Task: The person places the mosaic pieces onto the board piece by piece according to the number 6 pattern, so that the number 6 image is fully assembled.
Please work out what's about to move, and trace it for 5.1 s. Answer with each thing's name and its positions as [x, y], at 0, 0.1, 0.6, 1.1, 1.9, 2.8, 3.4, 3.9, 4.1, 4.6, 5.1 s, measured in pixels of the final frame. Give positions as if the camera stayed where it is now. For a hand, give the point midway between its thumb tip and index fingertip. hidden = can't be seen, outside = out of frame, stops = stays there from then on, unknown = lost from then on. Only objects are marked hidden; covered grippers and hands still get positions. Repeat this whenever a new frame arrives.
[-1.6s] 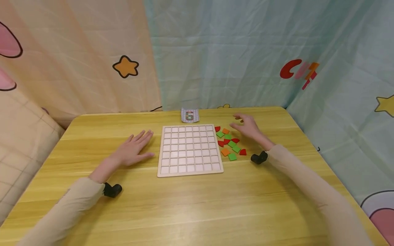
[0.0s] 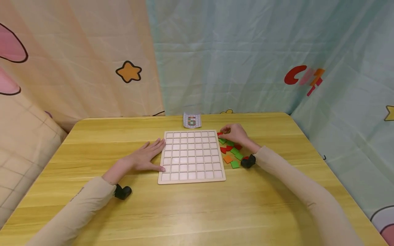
red corner-cut mosaic tile: [220, 134] [220, 133] [222, 133] [222, 134] [222, 133] [213, 132] [205, 135] [199, 137] stops
right hand: [218, 135] [218, 135] [220, 134] [221, 134] [220, 134] [211, 133] [202, 136] [196, 139] stops

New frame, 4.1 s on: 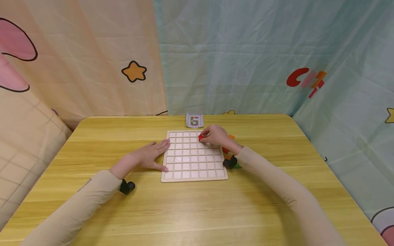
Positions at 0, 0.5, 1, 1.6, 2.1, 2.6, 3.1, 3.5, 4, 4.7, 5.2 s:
orange square mosaic tile: [231, 137] [231, 137] [231, 137] [231, 137] [231, 137] [231, 137] [231, 137] [231, 137] [231, 136] [230, 134] [224, 133]
right hand: [198, 139] [198, 140] [199, 139] [211, 134] [223, 135] [230, 137] [231, 137] [231, 137] [230, 136] [229, 135] [223, 134]

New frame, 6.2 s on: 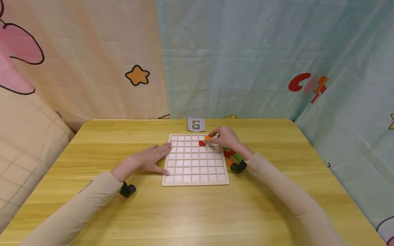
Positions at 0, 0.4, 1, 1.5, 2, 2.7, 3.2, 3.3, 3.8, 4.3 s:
orange square mosaic tile: [207, 138] [201, 139] [196, 143] stops
right hand: [207, 139] [200, 141] [194, 143] [194, 144] [194, 144] [194, 142] [199, 138] [200, 138] [208, 137] [215, 141]

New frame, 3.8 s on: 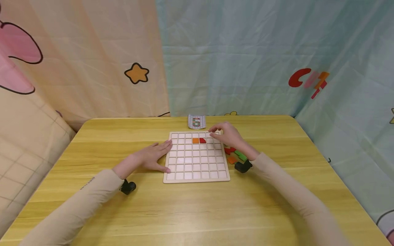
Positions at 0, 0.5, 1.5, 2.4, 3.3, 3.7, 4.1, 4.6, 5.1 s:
red corner-cut mosaic tile: hidden hidden [242, 148] [242, 148] [242, 146] [242, 146] [241, 144] [232, 140] [220, 138]
right hand: [208, 134] [216, 138] [242, 144] [243, 149] [242, 148] [242, 148] [241, 144] [231, 142] [219, 139]

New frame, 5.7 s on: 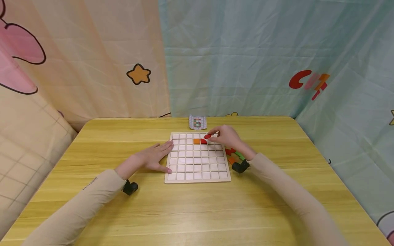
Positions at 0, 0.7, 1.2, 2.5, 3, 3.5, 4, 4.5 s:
red corner-cut mosaic tile: [207, 137] [195, 139] [191, 140] stops
right hand: [207, 138] [194, 140] [190, 141] [188, 142] [188, 142] [189, 142] [190, 143] [195, 139]

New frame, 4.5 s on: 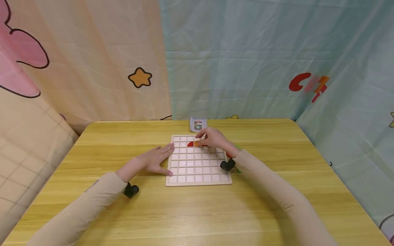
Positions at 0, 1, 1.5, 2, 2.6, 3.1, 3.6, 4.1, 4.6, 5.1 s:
green square mosaic tile: hidden [229, 146] [229, 146] [228, 145] [229, 144] [231, 145] [230, 144] [227, 140] [217, 140] [204, 140]
right hand: [195, 141] [220, 140] [229, 145] [227, 146] [227, 145] [230, 146] [230, 145] [227, 142] [217, 142] [204, 142]

